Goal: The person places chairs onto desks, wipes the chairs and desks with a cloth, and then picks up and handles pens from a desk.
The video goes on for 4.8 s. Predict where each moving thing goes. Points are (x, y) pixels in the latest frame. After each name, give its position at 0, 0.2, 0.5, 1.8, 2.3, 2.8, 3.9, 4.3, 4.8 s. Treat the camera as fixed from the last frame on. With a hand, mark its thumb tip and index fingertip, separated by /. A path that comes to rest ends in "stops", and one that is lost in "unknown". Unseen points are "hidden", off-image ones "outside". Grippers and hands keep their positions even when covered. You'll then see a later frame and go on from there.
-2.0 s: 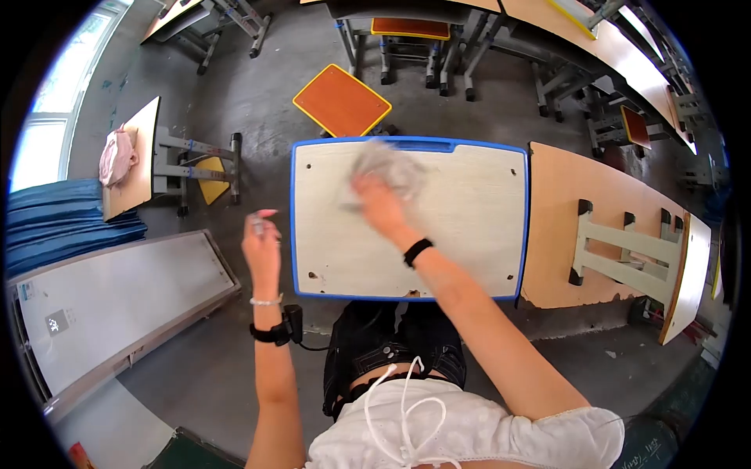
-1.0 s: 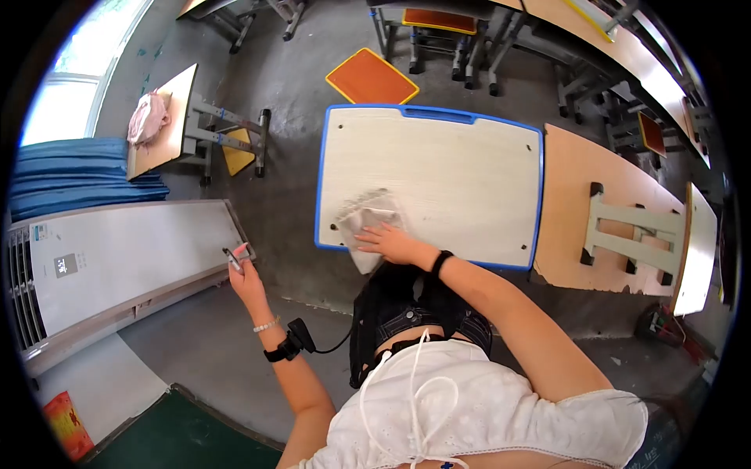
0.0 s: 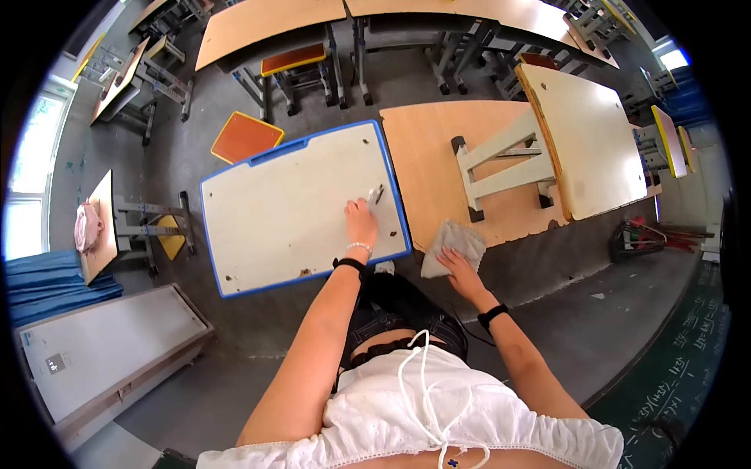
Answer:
grey cloth: (454, 247) (449, 240) (439, 227) (444, 240) stops
orange stool with yellow rim: (246, 138) (246, 138) (246, 138) (246, 138) (246, 138) (246, 138) (163, 128) (108, 127) (82, 161)
black pen: (379, 193) (372, 215) stops
left hand: (369, 214)/(365, 203) (369, 218)/(362, 205) (335, 245)/(324, 230) (171, 326)/(175, 324) (139, 233)/(143, 233) (191, 146)/(194, 144) (149, 101)/(148, 113) (92, 102)/(101, 112) (65, 109)/(80, 115)
right hand: (449, 277)/(439, 257) (442, 267)/(435, 247) (424, 251)/(424, 229) (254, 271)/(252, 240) (237, 252)/(258, 234) (181, 161)/(193, 150) (191, 136)/(190, 145) (122, 115)/(129, 126) (79, 175)/(99, 182)

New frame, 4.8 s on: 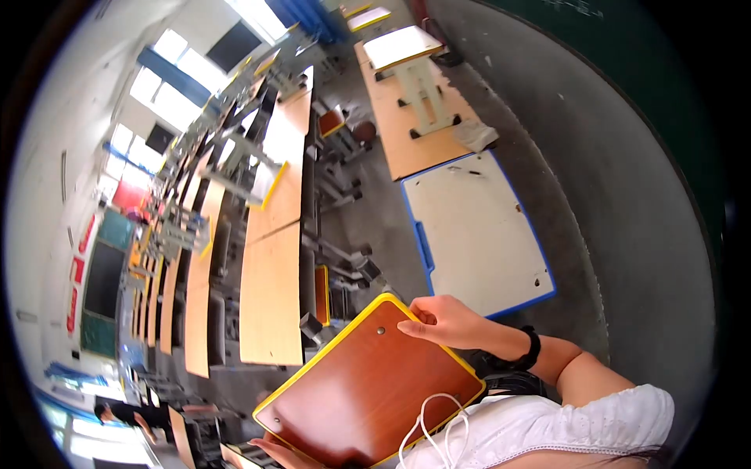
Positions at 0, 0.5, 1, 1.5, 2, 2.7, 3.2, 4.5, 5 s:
orange stool with yellow rim: (366, 387) (439, 331) (509, 257) (540, 223) (524, 205) (500, 184) (464, 185) (484, 185) (467, 189)
left hand: (246, 435)/(278, 425) (251, 272)/(271, 275) (442, 130)/(442, 154) (545, 346)/(552, 283) (531, 317)/(542, 286) (513, 268)/(498, 225) (468, 268)/(442, 228) (475, 243)/(466, 203) (467, 254)/(464, 221)
right hand: (398, 330)/(419, 329) (537, 317)/(525, 299) (596, 291)/(578, 299) (589, 245)/(581, 257) (578, 215)/(571, 226) (551, 201)/(546, 208) (511, 221)/(514, 229) (527, 195)/(523, 208) (535, 204)/(529, 218)

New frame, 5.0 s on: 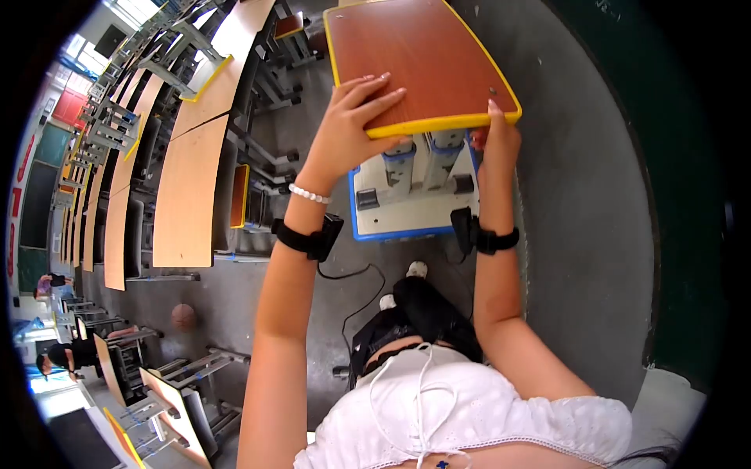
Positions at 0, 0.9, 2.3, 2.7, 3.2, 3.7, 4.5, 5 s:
orange stool with yellow rim: (417, 64) (406, 72) (421, 50) (403, 56) stops
clear pen: (412, 87) (412, 87) (412, 87) (412, 87) (405, 84) (423, 82) outside (503, 15)
black pen: (417, 87) (417, 87) (417, 87) (417, 87) (413, 87) (406, 78) outside (485, 5)
left hand: (400, 134)/(405, 92) (399, 136)/(403, 93) (509, 64)/(472, 64) (495, 84)/(469, 97) (497, 95)/(474, 109) (521, 33)/(512, 32) outside (486, 5)/(474, 2)
right hand: (493, 104)/(482, 118) (479, 166)/(483, 177) (510, 76)/(510, 76) (455, 63)/(446, 58) (417, 90)/(406, 82) (414, 81)/(415, 83) outside/(514, 9) (493, 6)/(502, 15)

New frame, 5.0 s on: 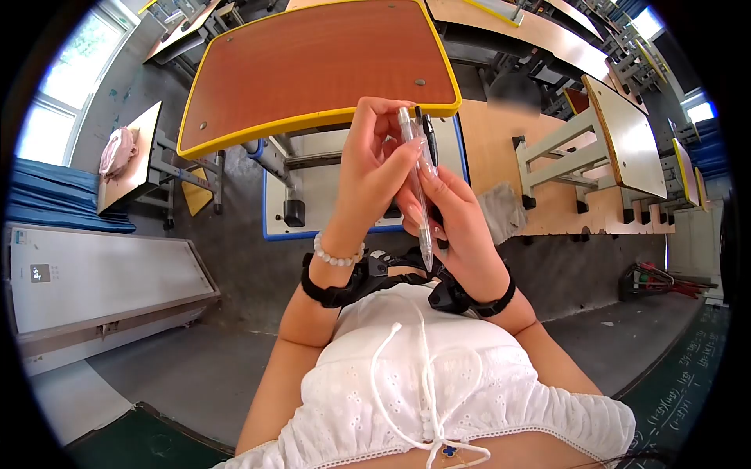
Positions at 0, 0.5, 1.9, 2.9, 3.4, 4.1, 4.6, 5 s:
clear pen: (415, 188) (426, 195) (408, 197) (383, 185) (387, 188) (367, 204) (376, 199) (376, 213)
black pen: (428, 147) (439, 146) (462, 187) (446, 210) (443, 215) (439, 238) (452, 238) (420, 241)
left hand: (419, 144)/(408, 113) (427, 130)/(413, 119) (384, 134)/(435, 137) (339, 137)/(409, 131) (340, 134)/(398, 152) (297, 142)/(353, 158) (318, 125)/(374, 153) (346, 117)/(391, 142)
right hand: (429, 164)/(412, 184) (445, 170)/(414, 188) (426, 226)/(413, 225) (402, 256)/(405, 242) (394, 260)/(416, 242) (392, 264)/(417, 254) (405, 265)/(413, 247) (381, 288)/(390, 254)

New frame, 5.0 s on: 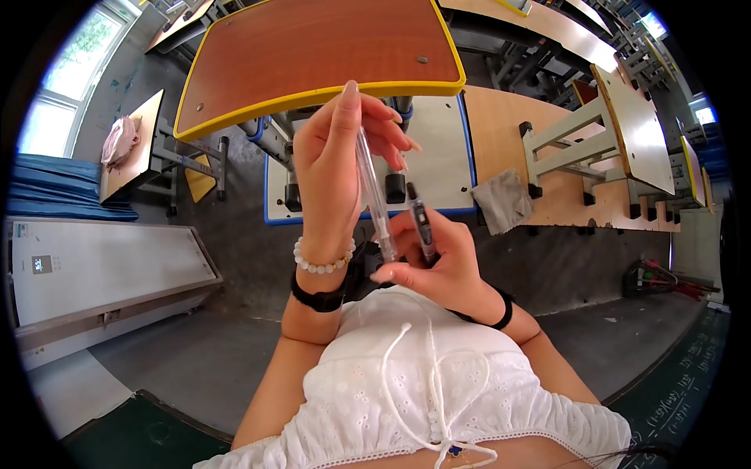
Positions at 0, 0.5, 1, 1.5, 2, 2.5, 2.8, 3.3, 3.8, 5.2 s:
clear pen: (373, 190) (357, 196) (341, 185) (338, 169) (369, 163) (366, 174) (391, 170) (398, 177) (405, 187) (392, 173)
black pen: (421, 223) (412, 241) (402, 237) (395, 236) (417, 221) (429, 217) (435, 219) (440, 226) (434, 236) (436, 220)
left hand: (340, 88)/(389, 116) (318, 92)/(366, 110) (304, 94)/(313, 137) (313, 110)/(363, 113) (332, 97)/(385, 139) (333, 107)/(367, 161) (361, 100)/(405, 153) (405, 148)/(414, 149) (408, 150)/(419, 173) (401, 138)/(408, 159)
right hand: (379, 272)/(389, 236) (383, 298)/(370, 243) (374, 269)/(375, 231) (377, 278)/(376, 242) (388, 243)/(401, 234) (387, 241)/(418, 232) (388, 246)/(417, 238) (393, 251)/(418, 243) (390, 255)/(414, 243) (394, 238)/(418, 233)

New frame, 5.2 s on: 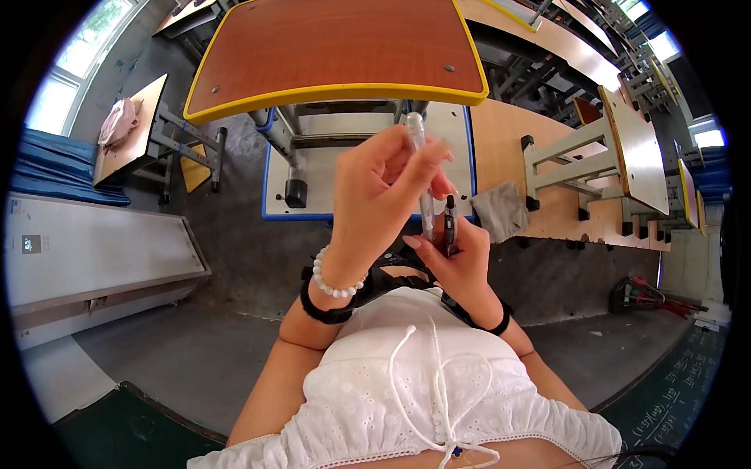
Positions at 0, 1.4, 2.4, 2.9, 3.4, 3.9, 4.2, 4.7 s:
clear pen: (422, 176) (371, 175) (433, 198) (450, 205) (496, 206) (545, 188) (541, 185) (566, 165)
black pen: (449, 225) (477, 218) (471, 152) (472, 157) (475, 165) (480, 178) stops
left hand: (436, 142)/(437, 163) (356, 112)/(386, 105) (451, 173)/(467, 134) (472, 191)/(464, 128) (493, 190)/(488, 131) (458, 150)/(462, 121) (458, 149)/(466, 131) (479, 172)/(490, 187)
right hand: (409, 240)/(432, 237) (451, 222)/(447, 229) (469, 175)/(472, 161) (465, 181)/(463, 171) (551, 178)/(507, 183) (588, 157)/(566, 168) (585, 153)/(562, 152) (615, 135)/(609, 121)

